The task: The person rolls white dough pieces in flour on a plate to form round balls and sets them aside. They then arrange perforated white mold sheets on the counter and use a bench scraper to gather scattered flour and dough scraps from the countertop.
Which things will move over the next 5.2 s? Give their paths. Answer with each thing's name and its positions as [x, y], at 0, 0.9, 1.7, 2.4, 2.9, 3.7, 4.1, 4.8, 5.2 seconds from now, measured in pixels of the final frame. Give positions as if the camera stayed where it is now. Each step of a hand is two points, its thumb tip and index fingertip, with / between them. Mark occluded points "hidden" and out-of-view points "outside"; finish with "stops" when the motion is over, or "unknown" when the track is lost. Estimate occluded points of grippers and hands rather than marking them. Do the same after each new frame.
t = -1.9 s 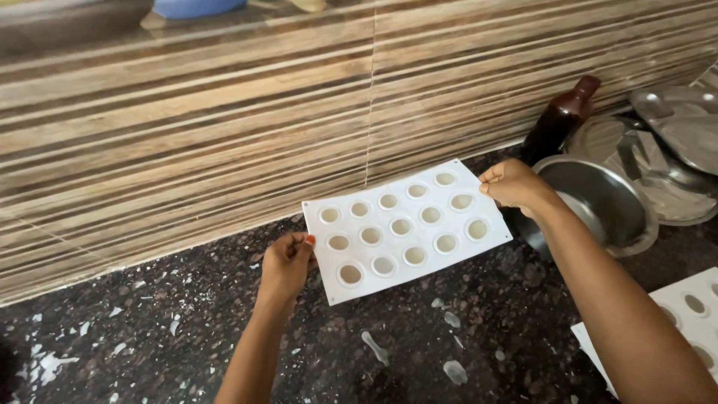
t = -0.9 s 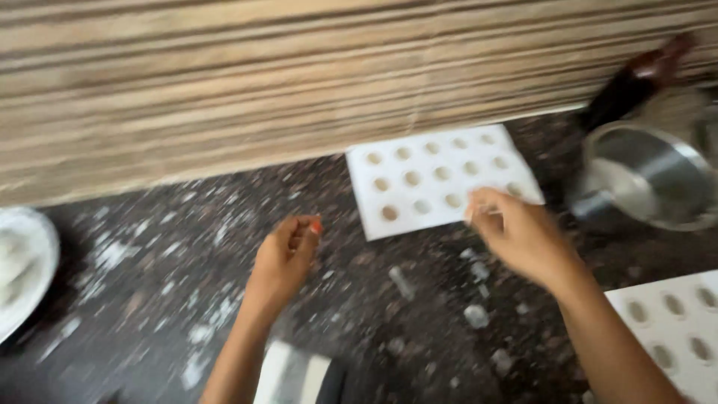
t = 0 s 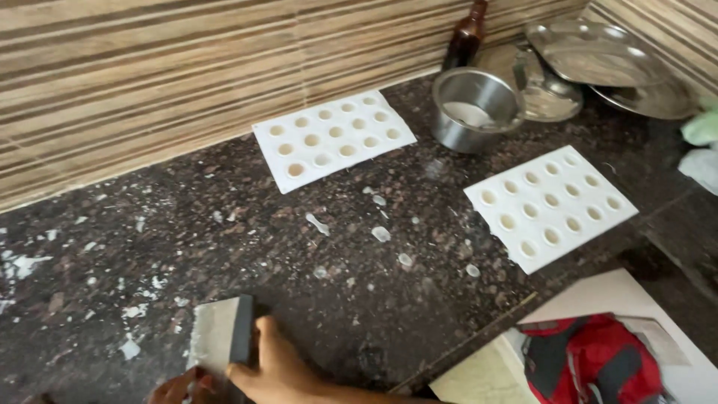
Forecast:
steel bench scraper with dark handle: [221, 334] [490, 235] [488, 229] [473, 229] [439, 227] [473, 286] [440, 269] stops
left hand: [202, 374]/[185, 365] [239, 368]/[233, 364] [324, 310]/[322, 297] [340, 305]/[341, 295] [313, 320]/[312, 308] [315, 318]/[316, 305] [320, 316]/[321, 302] [342, 311]/[343, 295] [376, 326]/[387, 309]
right hand: [234, 368]/[254, 328] [513, 233]/[522, 201] [509, 222]/[523, 197] [496, 224]/[510, 205] [455, 221]/[477, 202] [491, 287]/[506, 275] [454, 272]/[484, 268] [433, 302]/[450, 282] [386, 370]/[382, 357]

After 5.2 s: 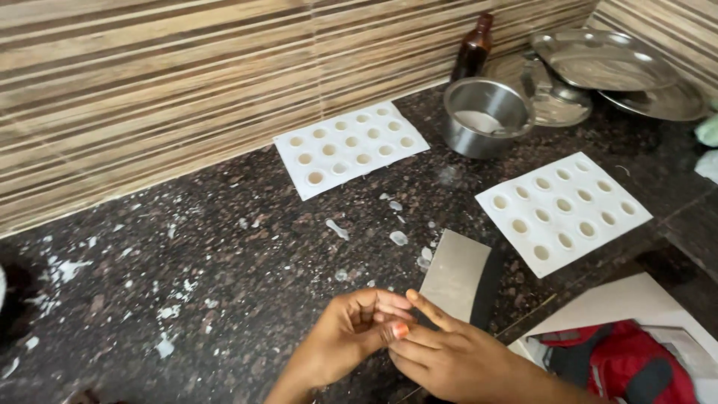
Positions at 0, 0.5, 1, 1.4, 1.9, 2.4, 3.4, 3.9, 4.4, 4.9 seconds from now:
steel bench scraper with dark handle: [462, 276] [462, 276] [462, 276] [462, 276] [463, 275] [461, 274] [470, 284] [453, 258] [455, 263] [433, 251]
left hand: [401, 323]/[411, 307] [408, 334]/[414, 303] [391, 308]/[403, 299] [372, 290]/[382, 279] [360, 283]/[351, 274] [355, 292]/[350, 268] [337, 307]/[339, 299] [341, 309]/[342, 299] [344, 305]/[346, 294] [334, 307]/[337, 296]
right hand: [411, 367]/[406, 354] [415, 370]/[398, 352] [406, 382]/[401, 367] [425, 347]/[413, 331] [487, 297]/[511, 289] [482, 282]/[510, 280] [480, 278]/[497, 283] [470, 260]/[485, 267] [469, 261]/[483, 267] [444, 248]/[455, 254]

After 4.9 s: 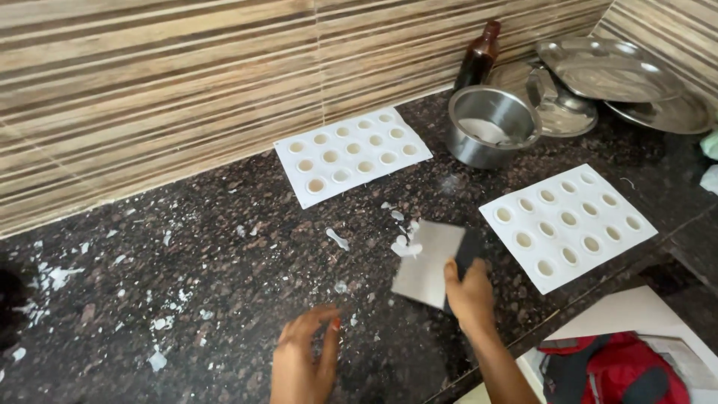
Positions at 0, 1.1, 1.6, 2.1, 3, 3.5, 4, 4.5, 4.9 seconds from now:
steel bench scraper with dark handle: [434, 264] [392, 223] [362, 235] [351, 239] [382, 271] [351, 275] [457, 295] [370, 310] [326, 291]
left hand: [333, 325]/[336, 313] [271, 346]/[268, 333] [271, 344]/[266, 333] [279, 344]/[259, 323] outside outside outside outside outside
right hand: [445, 261]/[457, 267] [397, 217]/[406, 210] [378, 227]/[388, 220] [361, 230]/[373, 220] [393, 265]/[408, 258] [371, 266]/[382, 259] [467, 288]/[483, 281] [390, 303]/[404, 296] [349, 282]/[365, 277]

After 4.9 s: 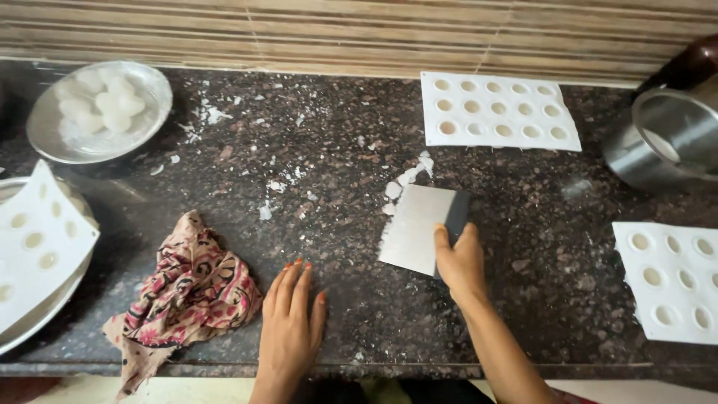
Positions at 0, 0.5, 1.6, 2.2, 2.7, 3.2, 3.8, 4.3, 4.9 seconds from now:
steel bench scraper with dark handle: [423, 228] [475, 192] [398, 193] [348, 162] [200, 63] [230, 130] [182, 151] [219, 101] [258, 101]
left hand: [318, 296]/[303, 268] [315, 299]/[299, 270] [259, 274]/[241, 230] [213, 274]/[189, 230] [253, 264]/[237, 245] [228, 245]/[209, 217] [241, 258]/[226, 238] [261, 267]/[253, 257] [253, 262]/[251, 252]
right hand: [447, 231]/[461, 235] [489, 191]/[498, 193] [410, 190]/[430, 192] [353, 160]/[376, 151] [228, 71]/[210, 59] [265, 115]/[241, 118] [216, 141]/[192, 153] [242, 79]/[223, 93] [286, 91]/[260, 99]

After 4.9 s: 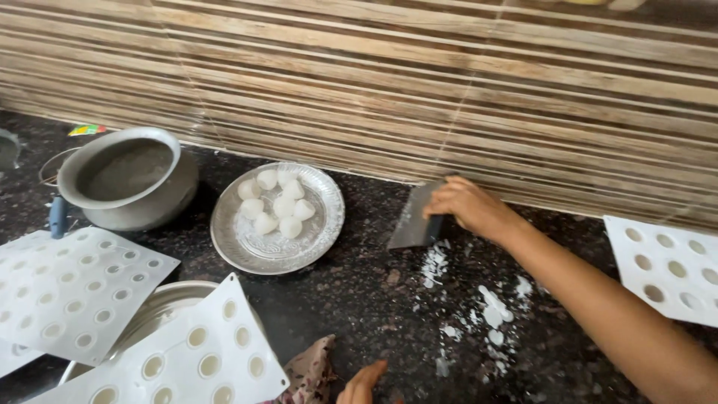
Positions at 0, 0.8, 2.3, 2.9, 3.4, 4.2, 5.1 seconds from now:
steel bench scraper with dark handle: [417, 218] [437, 191] [404, 259] [419, 339] [403, 290] [434, 234] [574, 261]
left hand: [382, 383]/[376, 367] [377, 376]/[370, 357] [390, 386]/[366, 351] outside/[360, 371] outside/[343, 374] [380, 400]/[355, 362] outside/[361, 362]
right hand: [448, 212]/[422, 218] [468, 207]/[450, 185] [445, 254]/[418, 255] [446, 333]/[431, 345] [426, 276]/[414, 283] [472, 233]/[443, 230] [598, 280]/[594, 264]

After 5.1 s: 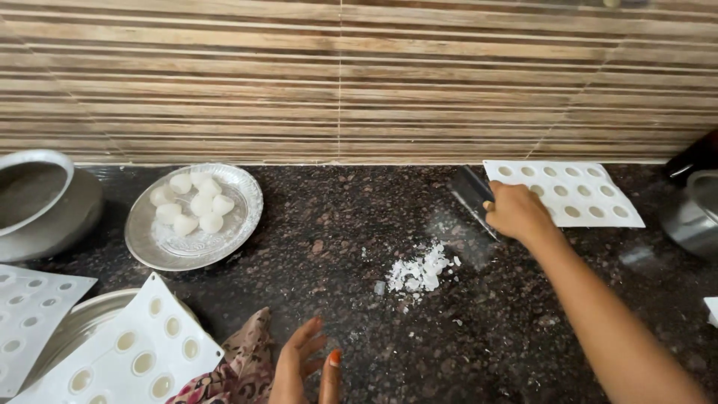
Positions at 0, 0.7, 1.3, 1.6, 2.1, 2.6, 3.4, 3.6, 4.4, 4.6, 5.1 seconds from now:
steel bench scraper with dark handle: [475, 202] [481, 214] [458, 242] [490, 234] [498, 232] [497, 237] [489, 234] [489, 238] [487, 246] [501, 246] [495, 253]
left hand: [332, 352]/[308, 322] [320, 360]/[291, 340] [328, 352]/[302, 332] [314, 358]/[289, 343] [343, 354]/[321, 328] [368, 342]/[346, 316] [354, 347]/[333, 319] [353, 346]/[332, 317] [351, 348]/[329, 323] stops
right hand: [493, 213]/[490, 202] [494, 208]/[496, 197] [476, 227]/[473, 217] [494, 222]/[508, 194] [498, 223]/[513, 195] [495, 227]/[511, 200] [492, 224]/[508, 195] [491, 228]/[505, 198] [491, 233]/[508, 206] [501, 234]/[516, 206] [503, 242]/[518, 213]

